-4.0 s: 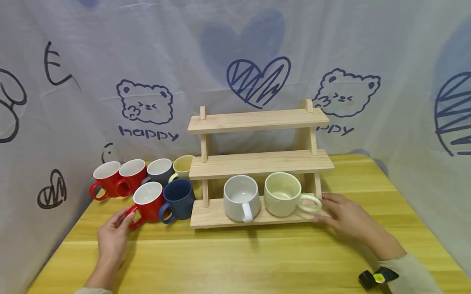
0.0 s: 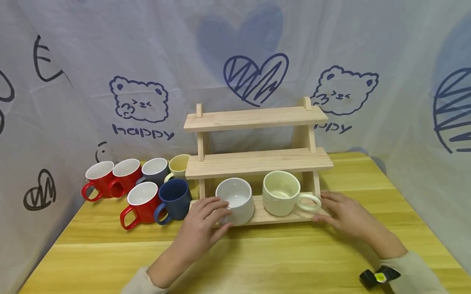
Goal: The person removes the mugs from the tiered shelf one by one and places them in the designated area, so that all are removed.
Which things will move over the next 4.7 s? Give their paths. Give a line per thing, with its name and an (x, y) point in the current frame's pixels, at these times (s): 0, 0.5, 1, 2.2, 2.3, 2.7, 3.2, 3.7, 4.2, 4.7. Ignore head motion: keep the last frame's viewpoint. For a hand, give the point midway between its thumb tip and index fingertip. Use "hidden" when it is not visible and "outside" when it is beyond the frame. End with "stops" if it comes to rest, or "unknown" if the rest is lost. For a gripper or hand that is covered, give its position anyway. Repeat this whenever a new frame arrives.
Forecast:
white ceramic mug: (235, 201) (230, 204) (229, 204) (219, 204) (216, 203) (188, 191) (152, 184) (116, 187) (92, 190) (98, 202)
left hand: (230, 214) (213, 209) (210, 206) (196, 202) (193, 201) (168, 194) (130, 191) (97, 196) (76, 203) (85, 210)

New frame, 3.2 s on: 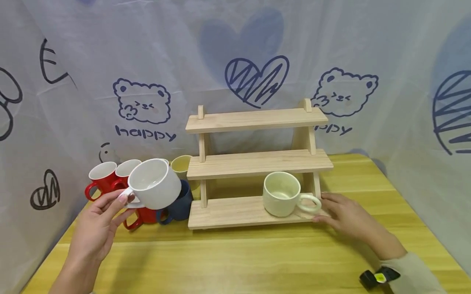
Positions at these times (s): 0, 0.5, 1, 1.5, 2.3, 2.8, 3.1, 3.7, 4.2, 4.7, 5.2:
white ceramic mug: (155, 184) (119, 186) (97, 190) (102, 201) (111, 208) stops
left hand: (133, 190) (101, 196) (80, 202) (88, 209) (100, 215) (101, 215) (96, 213) (114, 203) (155, 199) (193, 198) (243, 199)

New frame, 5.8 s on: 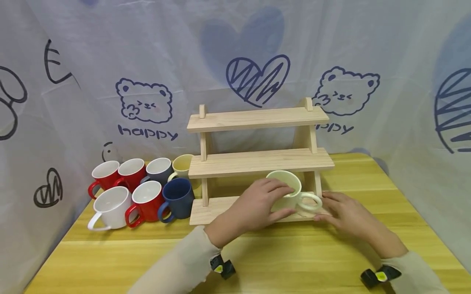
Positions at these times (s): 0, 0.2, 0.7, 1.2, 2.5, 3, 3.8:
cream mug with ring handle: (283, 193) (283, 193) (282, 192) (279, 193) (269, 194) (261, 199) (228, 198)
left hand: (290, 199) (302, 199) (314, 199) (307, 208) (249, 204) (237, 202) (202, 204)

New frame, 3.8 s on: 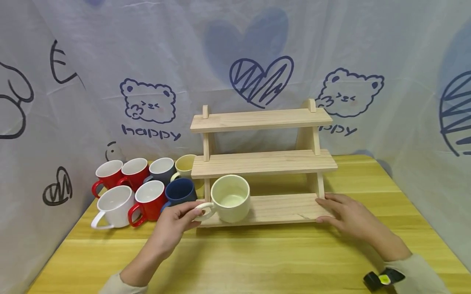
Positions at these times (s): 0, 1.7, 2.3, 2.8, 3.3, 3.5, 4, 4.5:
cream mug with ring handle: (230, 198) (116, 182) (82, 181) (79, 191) (76, 199) (79, 203) (83, 208) (83, 208)
left hand: (204, 204) (93, 198) (62, 201) unknown

